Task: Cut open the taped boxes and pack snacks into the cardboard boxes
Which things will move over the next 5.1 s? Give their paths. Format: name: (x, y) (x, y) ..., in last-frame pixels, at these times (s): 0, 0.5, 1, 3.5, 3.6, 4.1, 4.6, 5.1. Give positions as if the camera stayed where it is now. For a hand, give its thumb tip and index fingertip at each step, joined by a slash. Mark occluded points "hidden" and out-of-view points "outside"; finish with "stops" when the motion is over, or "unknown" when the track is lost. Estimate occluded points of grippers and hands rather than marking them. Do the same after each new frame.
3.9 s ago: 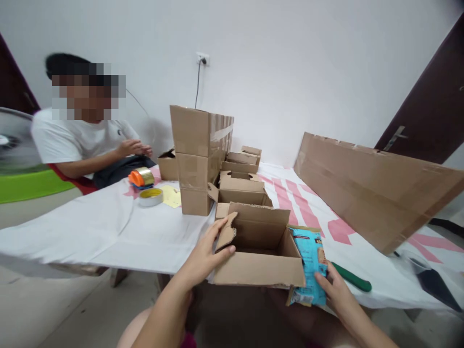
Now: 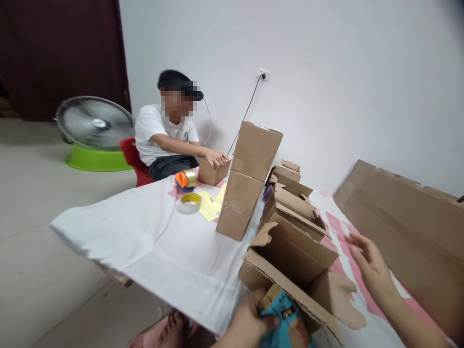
blue snack bag: (284, 321) (286, 324) (287, 310) (281, 281) (280, 280) (288, 274) stops
left hand: (281, 315)/(278, 301) (268, 298)/(268, 291) (259, 289)/(254, 269) (261, 266)/(257, 265) (264, 262)/(260, 272) (319, 335)/(316, 310) outside/(350, 329) outside/(351, 335)

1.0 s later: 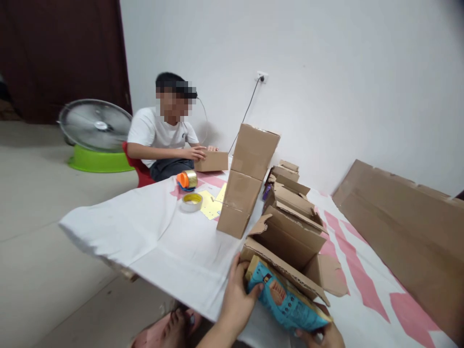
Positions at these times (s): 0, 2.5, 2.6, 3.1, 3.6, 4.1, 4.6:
blue snack bag: (284, 302) (279, 275) (277, 274) (285, 267) stops
small cardboard box with clear tape: hidden outside outside (360, 343) (380, 342) stops
green utility knife: hidden hidden hidden hidden hidden outside (417, 339)
left hand: (257, 283)/(253, 264) (260, 261)/(256, 260) (262, 257)/(258, 267) (313, 322)/(311, 300) (343, 343)/(342, 316) outside/(343, 321) (343, 347)/(342, 316)
right hand: (302, 322)/(307, 304) outside outside outside/(416, 347) outside outside outside/(408, 325)

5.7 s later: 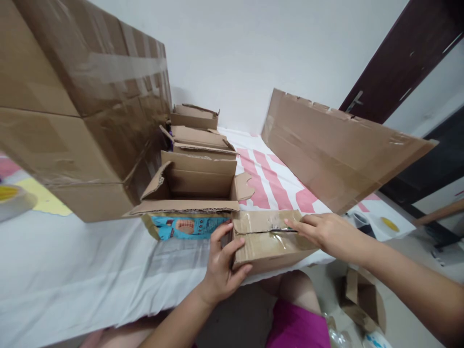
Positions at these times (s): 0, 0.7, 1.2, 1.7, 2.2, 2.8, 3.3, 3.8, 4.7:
green utility knife: (289, 229) (304, 229) (327, 220) hidden hidden hidden (324, 251) stops
right hand: (303, 232)/(286, 222) (313, 229)/(295, 222) (334, 224)/(324, 212) (310, 239)/(305, 234) (295, 262)/(292, 242) (285, 260)/(284, 248) (285, 246)/(282, 248) (295, 215)/(293, 218) (304, 345)/outside

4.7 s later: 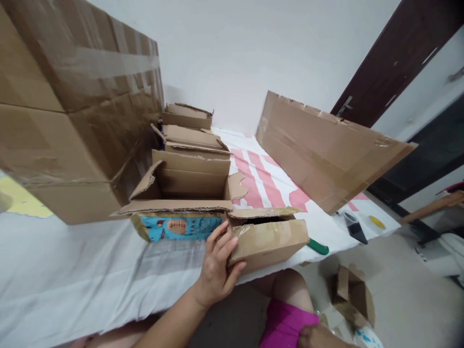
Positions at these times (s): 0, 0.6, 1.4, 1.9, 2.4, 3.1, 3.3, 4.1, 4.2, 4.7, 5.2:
small cardboard box with clear tape: (267, 240) (264, 238) (268, 238) (268, 239) (267, 242) (268, 253) stops
left hand: (239, 259)/(240, 241) (240, 260)/(239, 238) (241, 260)/(241, 240) (240, 260)/(240, 240) (239, 269)/(245, 260) (243, 330)/(256, 285) (244, 301)/(255, 283) (244, 285)/(252, 256) (244, 285)/(252, 257) unknown
right hand: (297, 344)/outside (274, 233)/(268, 224) (268, 221)/(264, 225) (269, 222)/(268, 212) (276, 229)/(271, 217) (269, 219)/(267, 214) (270, 214)/(268, 215) (271, 225)/(270, 231) (271, 224)/(271, 230) (276, 219)/(270, 221) (276, 220)/(268, 223)

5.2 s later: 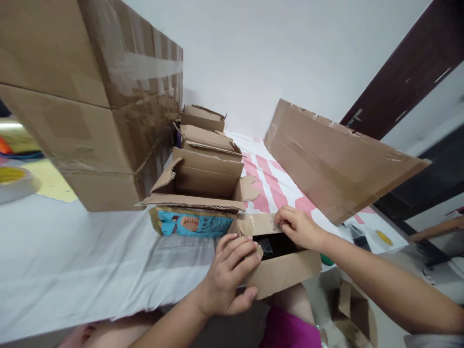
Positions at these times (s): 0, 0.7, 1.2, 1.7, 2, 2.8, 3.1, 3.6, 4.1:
right hand: (285, 224)/(276, 226) (280, 217)/(276, 212) (288, 216)/(289, 213) (296, 228)/(290, 229) (300, 241)/(295, 246) unknown

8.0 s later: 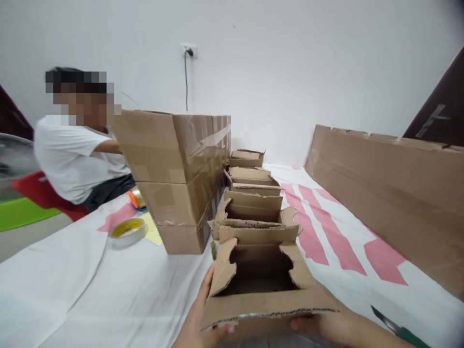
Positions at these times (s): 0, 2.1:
small cardboard box with clear tape: (261, 280) (235, 239)
left hand: (234, 313)/(217, 263) outside/(297, 298)
right hand: (295, 319)/(284, 277) outside/(341, 311)

